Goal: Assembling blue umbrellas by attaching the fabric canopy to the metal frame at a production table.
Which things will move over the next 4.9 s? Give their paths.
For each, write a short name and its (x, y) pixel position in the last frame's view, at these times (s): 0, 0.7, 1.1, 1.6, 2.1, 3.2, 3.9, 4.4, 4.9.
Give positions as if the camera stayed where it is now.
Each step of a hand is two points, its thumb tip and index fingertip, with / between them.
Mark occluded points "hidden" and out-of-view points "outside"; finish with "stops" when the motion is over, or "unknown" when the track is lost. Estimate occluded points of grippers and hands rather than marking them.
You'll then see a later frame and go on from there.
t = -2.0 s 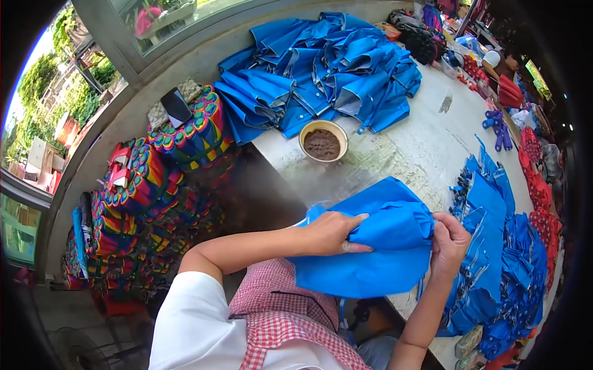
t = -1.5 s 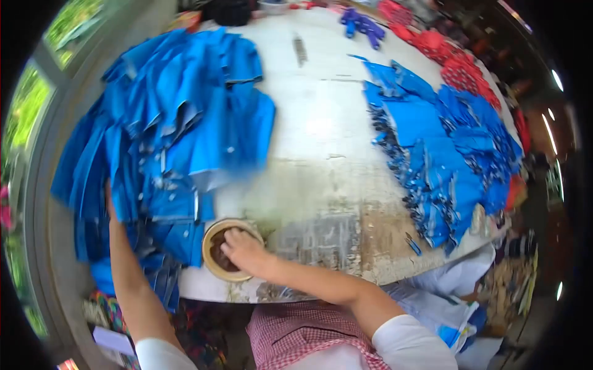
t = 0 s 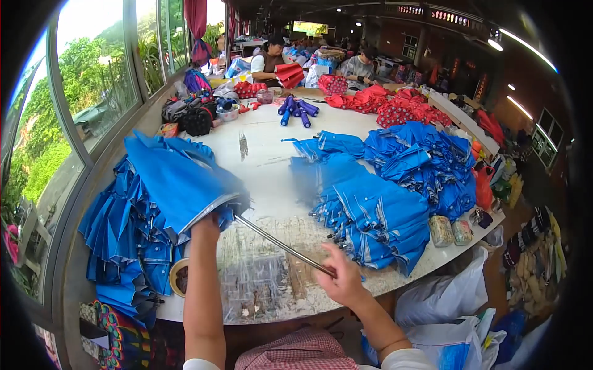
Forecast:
blue folding umbrella: (181, 180) (115, 302) outside (284, 313) (289, 306) (151, 238) (167, 232) hidden hidden
blue folding umbrella: hidden hidden hidden hidden hidden hidden (278, 241) (267, 186) (216, 264)
left hand: (208, 189)/(215, 184) (167, 243)/(178, 246) (107, 153)/(124, 158) (307, 328)/(305, 323) (290, 353)/(276, 349) (151, 262)/(140, 250) (255, 239)/(272, 233) (321, 291)/(319, 281) (307, 305)/(317, 301)
right hand: (321, 269)/(321, 259) (269, 342)/(260, 325) (340, 366)/(334, 349) outside/(319, 359) (324, 369)/(320, 364) (322, 229)/(322, 228) (315, 280)/(317, 279) (372, 306)/(354, 298) (337, 317)/(328, 296)

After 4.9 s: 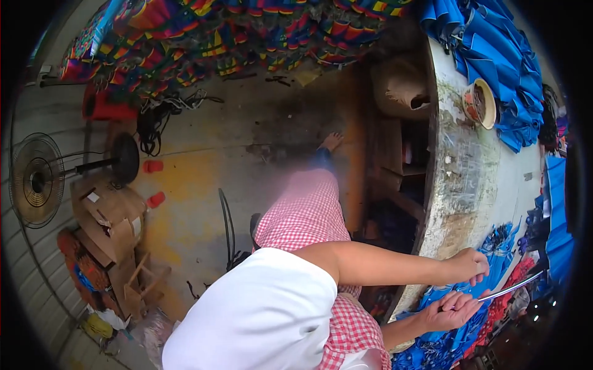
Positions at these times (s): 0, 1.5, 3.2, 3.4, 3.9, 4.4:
blue folding umbrella: (556, 217) (514, 236) (535, 266) (534, 265) (512, 242) hidden
left hand: (485, 267)/(483, 276) (278, 138)/(283, 125) (304, 123)/(309, 122) (273, 126)/(274, 128) (222, 153)/(223, 151) (146, 145)/(148, 144)
right hand: (476, 301)/(486, 289) (432, 292)/(441, 283) (432, 301)/(446, 295) (431, 301)/(444, 295) (419, 296)/(432, 291) unknown

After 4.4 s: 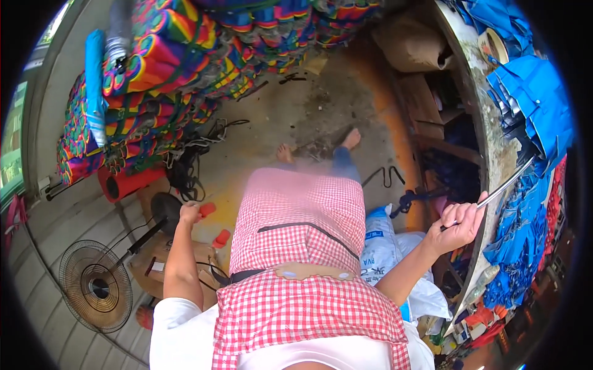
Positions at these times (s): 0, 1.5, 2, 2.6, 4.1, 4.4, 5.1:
blue folding umbrella: hidden (500, 62) (559, 117) hidden (485, 134) (489, 135) (488, 138)
left hand: (199, 204)/(200, 202) (205, 202)/(205, 203) (449, 167)/(450, 162) unknown

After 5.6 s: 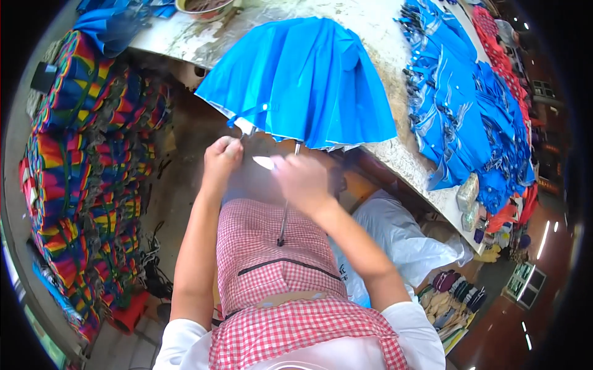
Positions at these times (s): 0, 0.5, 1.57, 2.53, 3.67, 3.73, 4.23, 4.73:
blue folding umbrella: (296, 83) (307, 85) (414, 14) hidden hidden hidden hidden hidden
blue folding umbrella: hidden hidden hidden outside (456, 105) (468, 103) (490, 85) hidden
blue-handled thread snips: (268, 164) (262, 152) (393, 122) (405, 127) stops
left hand: (243, 139)/(244, 147) (235, 139)/(235, 149) outside outside (448, 136)/(410, 151) (429, 95)/(383, 137) (452, 60)/(466, 101) (472, 26)/(466, 12)
right hand: (279, 170)/(281, 157) (269, 166)/(276, 148) (395, 125)/(411, 116) unknown

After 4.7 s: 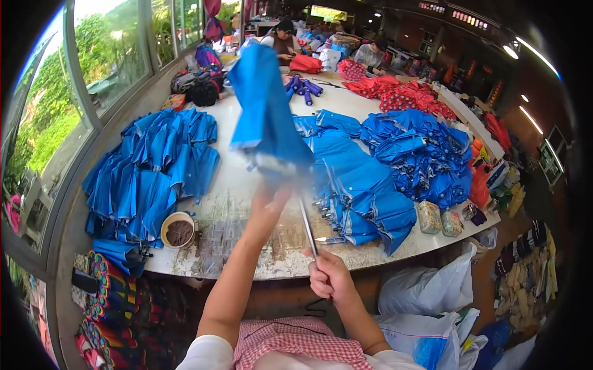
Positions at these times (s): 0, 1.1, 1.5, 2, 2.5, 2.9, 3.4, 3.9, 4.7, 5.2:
blue folding umbrella: (264, 111) (201, 113) (209, 81) (166, 90) (263, 240) (254, 242) (278, 165) (148, 115) stops
blue folding umbrella: hidden hidden hidden hidden hidden hidden hidden (364, 192) (401, 195) (333, 131)
left hand: (285, 186)/(282, 173) (219, 172)/(228, 169) (198, 137)/(217, 136) (189, 122)/(208, 131) (273, 314)/(282, 316) (234, 305)/(223, 302) (267, 196)/(247, 176) (157, 142)/(155, 130) (250, 205)/(247, 197) (318, 146)/(322, 149)
right hand: (316, 263)/(321, 242) (274, 258)/(276, 238) (289, 281)/(259, 267) (310, 310)/(280, 292) (291, 326)/(286, 325) (298, 328)/(295, 332) (315, 270)/(316, 258) (287, 225)/(288, 218) (414, 185)/(417, 183) (409, 252)/(413, 249)

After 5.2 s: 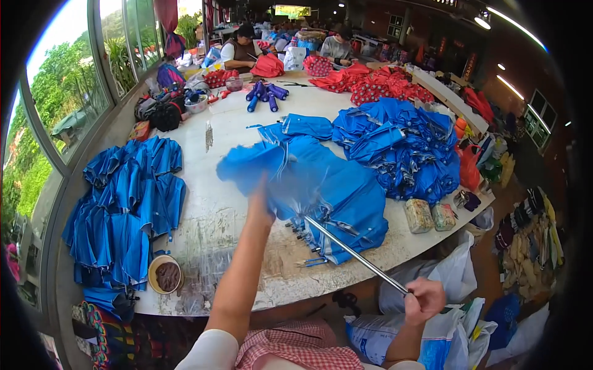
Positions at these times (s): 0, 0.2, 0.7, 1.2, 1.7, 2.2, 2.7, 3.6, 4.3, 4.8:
blue folding umbrella: (264, 171) (225, 118) (79, 210) (23, 205) (181, 229) (243, 284) (198, 297) (143, 200) (132, 203) (132, 203)
left hand: (269, 174)/(277, 173) (242, 185)/(224, 166) (130, 236)/(142, 226) (44, 140)/(52, 142) (215, 280)/(234, 272) (282, 337)/(284, 333) (175, 292)/(182, 286) (131, 231)/(122, 218) (146, 282)/(139, 275) (168, 293)/(166, 292)
right hand: (385, 288)/(389, 285) (301, 275)/(296, 256) (208, 319)/(200, 303) (218, 361)/(192, 352) (275, 353)/(266, 334) (293, 362)/(289, 355) (303, 357)/(298, 350) (269, 287)/(270, 280) (346, 170)/(349, 158) (375, 166)/(377, 156)

